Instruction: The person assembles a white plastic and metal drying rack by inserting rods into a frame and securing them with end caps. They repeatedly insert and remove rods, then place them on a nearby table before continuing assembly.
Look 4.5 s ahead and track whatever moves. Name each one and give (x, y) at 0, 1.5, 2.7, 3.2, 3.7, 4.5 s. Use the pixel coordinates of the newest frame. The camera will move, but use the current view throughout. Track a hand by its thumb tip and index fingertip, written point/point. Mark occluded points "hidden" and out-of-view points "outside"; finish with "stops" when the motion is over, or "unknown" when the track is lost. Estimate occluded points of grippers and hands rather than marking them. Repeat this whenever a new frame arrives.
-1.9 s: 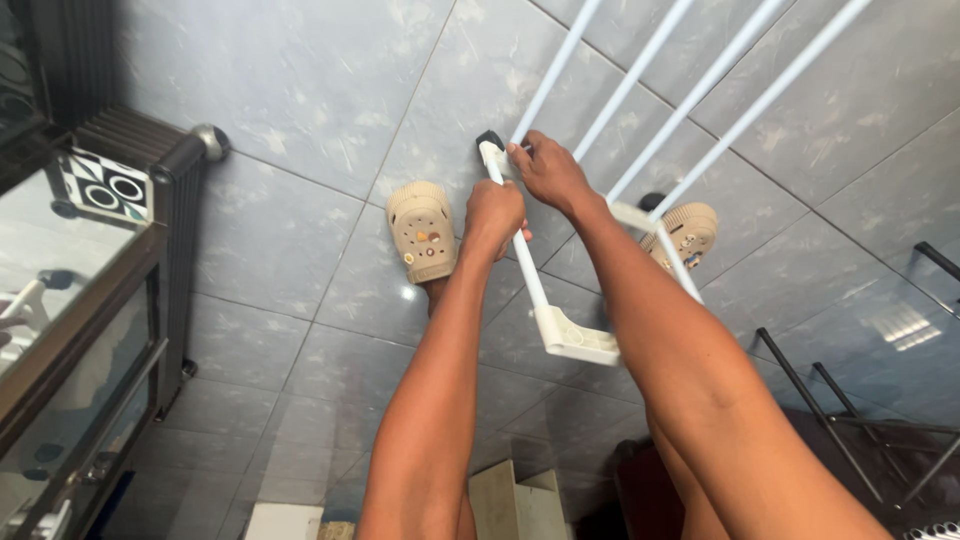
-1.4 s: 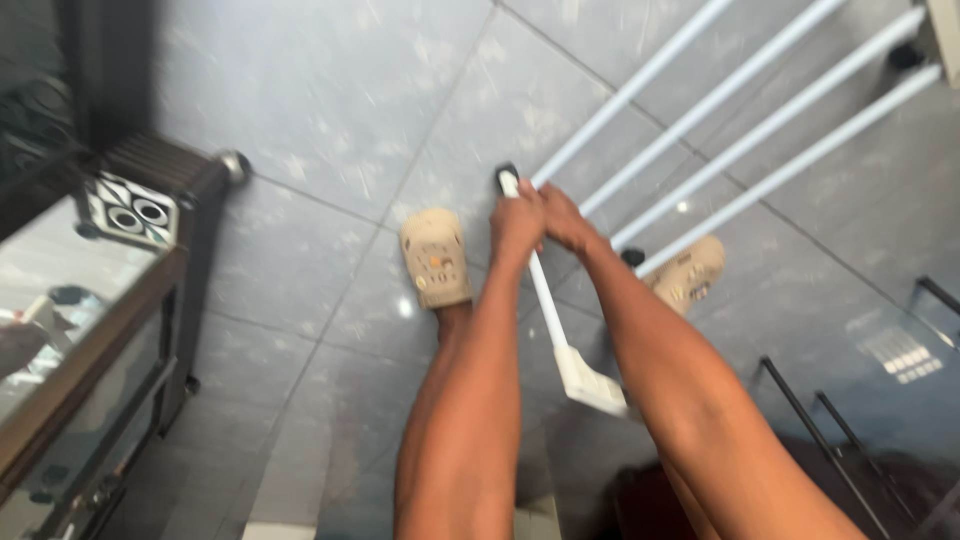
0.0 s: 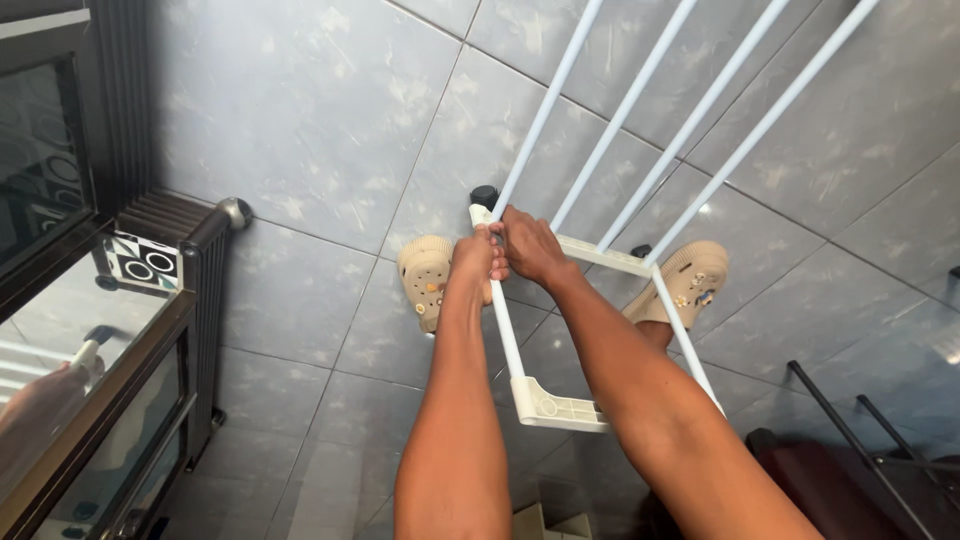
wheeled rack base with four rods: (682, 90) (698, 187) (655, 162) (648, 180) (770, 151) (742, 156)
white plastic side bracket: (585, 415) (549, 371) (500, 193) (463, 225) outside (433, 185)
short white rod: (499, 305) (527, 210) hidden (499, 65) (518, 148) (554, 304)
short white rod: (684, 337) (532, 356) hidden (487, 313) (572, 196) (562, 271)
left hand: (483, 217)/(503, 228) (533, 131)/(539, 145) (483, 269)/(471, 285) (517, 295)/(504, 292) (597, 247)/(577, 265) (594, 298)/(557, 286)
right hand: (499, 225)/(503, 215) (579, 239)/(584, 209) (522, 274)/(521, 274) (501, 273)/(511, 245) (531, 270)/(571, 253) (645, 346)/(668, 348)

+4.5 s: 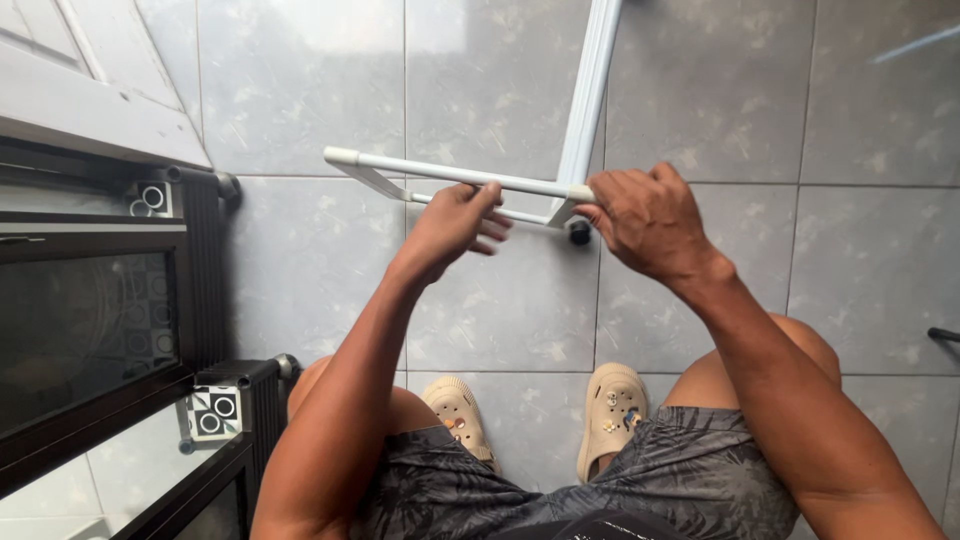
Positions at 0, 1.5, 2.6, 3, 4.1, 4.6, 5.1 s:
wheeled rack base with four rods: (593, 83) (577, 140) (564, 122) (555, 108) (580, 96) (603, 116) (611, 136)
white plastic side bracket: (367, 175) (355, 240) (303, 238) (217, 138) (226, 92) (179, 60) (181, 80)
short white rod: (480, 212) (442, 239) (503, 290) (479, 275) (433, 259) (421, 270) (416, 278)
short white rod: (462, 175) (442, 257) (401, 129) hidden hidden hidden hidden
left hand: (497, 183)/(495, 216) (572, 275)/(535, 267) (516, 113)/(492, 86) unknown
right hand: (579, 211)/(604, 205) (594, 283)/(579, 241) (598, 294)/(593, 201) (599, 208)/(590, 181) (612, 281)/(626, 249) (614, 316)/(643, 285) (635, 329)/(661, 303)

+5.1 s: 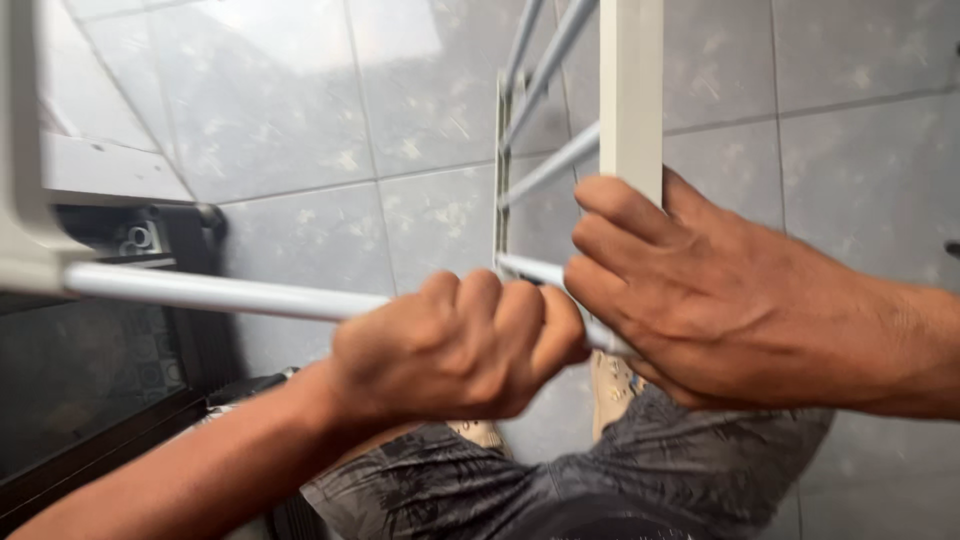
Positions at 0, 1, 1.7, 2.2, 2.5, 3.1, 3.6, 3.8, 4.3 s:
wheeled rack base with four rods: (558, 105) (551, 120) (549, 149) (557, 141) (545, 154) (562, 112) (532, 125) (529, 103) (496, 122)
white plastic side bracket: (18, 135) (82, 116) (180, 191) (153, 169) (164, 209) (134, 162) (110, 101) (146, 179) (243, 290)
short white rod: (330, 306) (361, 290) (415, 333) (402, 305) (401, 337) (411, 320) (404, 307) (395, 288) (340, 300)
short white rod: hidden hidden hidden hidden hidden hidden outside (374, 79) (371, 252)
left hand: (590, 331)/(497, 312) (579, 330)/(496, 306) (602, 329)/(535, 323) (604, 312)/(528, 303) (594, 340)/(533, 338) (579, 360)/(546, 308) (536, 0)/(528, 2) (523, 97)/(500, 92) (507, 256)/(477, 227)
right hand: (596, 320)/(622, 285) (595, 336)/(575, 245) (588, 256)/(637, 210) (588, 252)/(640, 211) (590, 263)/(633, 217) (602, 253)/(652, 213) (525, 278)/(554, 241) (555, 270)/(571, 257) (524, 272)/(526, 202)

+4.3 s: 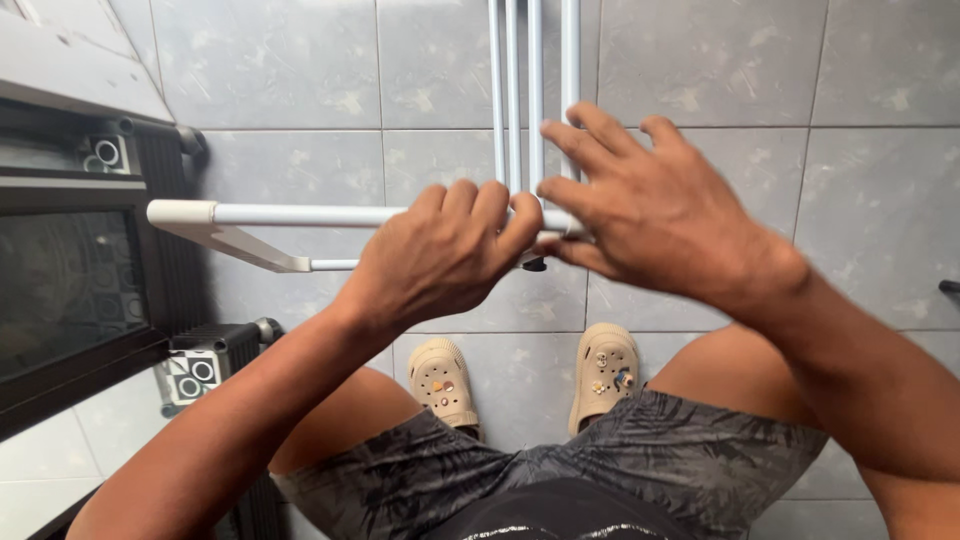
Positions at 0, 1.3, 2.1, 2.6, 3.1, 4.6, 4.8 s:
wheeled rack base with four rods: (534, 90) (534, 135) (554, 113) (569, 122) (560, 80) outside outside
white plastic side bracket: (240, 245) (259, 264) (262, 237) (194, 214) (94, 147) (210, 281) (179, 205)
short white rod: (345, 266) hidden hidden (407, 274) (410, 281) (319, 244) (370, 219)
short white rod: (382, 218) (398, 281) (401, 217) (384, 94) hidden hidden (360, 149)
left hand: (528, 238)/(499, 203) (542, 293)/(492, 295) (515, 239)/(492, 197) (496, 293)/(496, 253) (519, 285)/(516, 268) (574, 213)/(524, 226) (549, 220)/(501, 219)
right hand: (543, 257)/(554, 182) (564, 303)/(573, 265) (565, 261)/(587, 220) (645, 170)/(650, 124) (647, 138)/(641, 94) (567, 198)/(561, 156) (567, 216)/(557, 155)

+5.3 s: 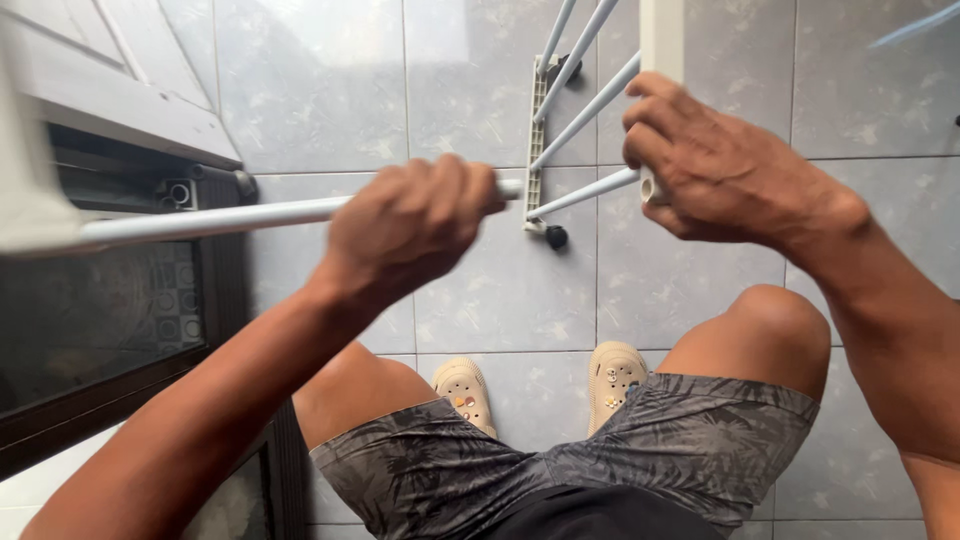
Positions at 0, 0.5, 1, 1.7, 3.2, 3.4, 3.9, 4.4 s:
wheeled rack base with four rods: (593, 83) (613, 14) (574, 102) (572, 125) stops
white plastic side bracket: (22, 143) (194, 64) (328, 136) (332, 204) hidden hidden hidden hidden
short white rod: (300, 212) (377, 171) (474, 266) (470, 347) hidden hidden hidden hidden
short white rod: (377, 80) outside (463, 1) (479, 96) hidden hidden hidden hidden
left hand: (494, 196)/(432, 205) (556, 175)/(507, 170) (601, 281)/(589, 266) (577, 374)/(587, 359) unknown
right hand: (646, 188)/(646, 162) (693, 188)/(697, 155) (602, 275)/(608, 240) (536, 294)/(531, 279) unknown

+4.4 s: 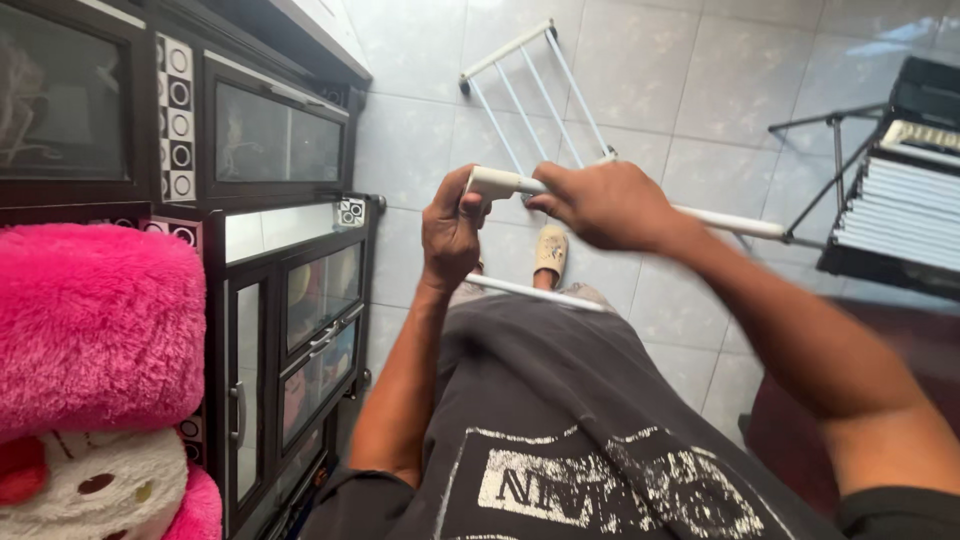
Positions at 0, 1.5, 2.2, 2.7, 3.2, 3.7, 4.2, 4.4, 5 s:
white plastic side bracket: (477, 202) (467, 196) (470, 189) (498, 169) (475, 225) (451, 287) (481, 238) (451, 311) (475, 246)
short white rod: (535, 293) (519, 301) (564, 277) (588, 269) (585, 258) (648, 223) (639, 234) (672, 227) (618, 248)
short white rod: (653, 210) (669, 179) (579, 265) (577, 251) (567, 249) (641, 259) (652, 264) (658, 253) (625, 272)
left hand: (477, 194)/(486, 168) (464, 184)/(473, 161) (488, 76)/(495, 50) (495, 258)/(515, 218) (509, 258)/(504, 232) (520, 226)/(504, 223) (513, 229)/(501, 214) (513, 211)/(503, 222) (510, 243)/(496, 227)
right hand: (533, 199)/(549, 191) (539, 180)/(542, 167) (520, 279)/(530, 274) (550, 263)/(540, 267) (538, 263)/(535, 263) (538, 250)/(552, 234) (542, 263)/(541, 237) (541, 243)/(551, 214) (539, 273)/(537, 256)

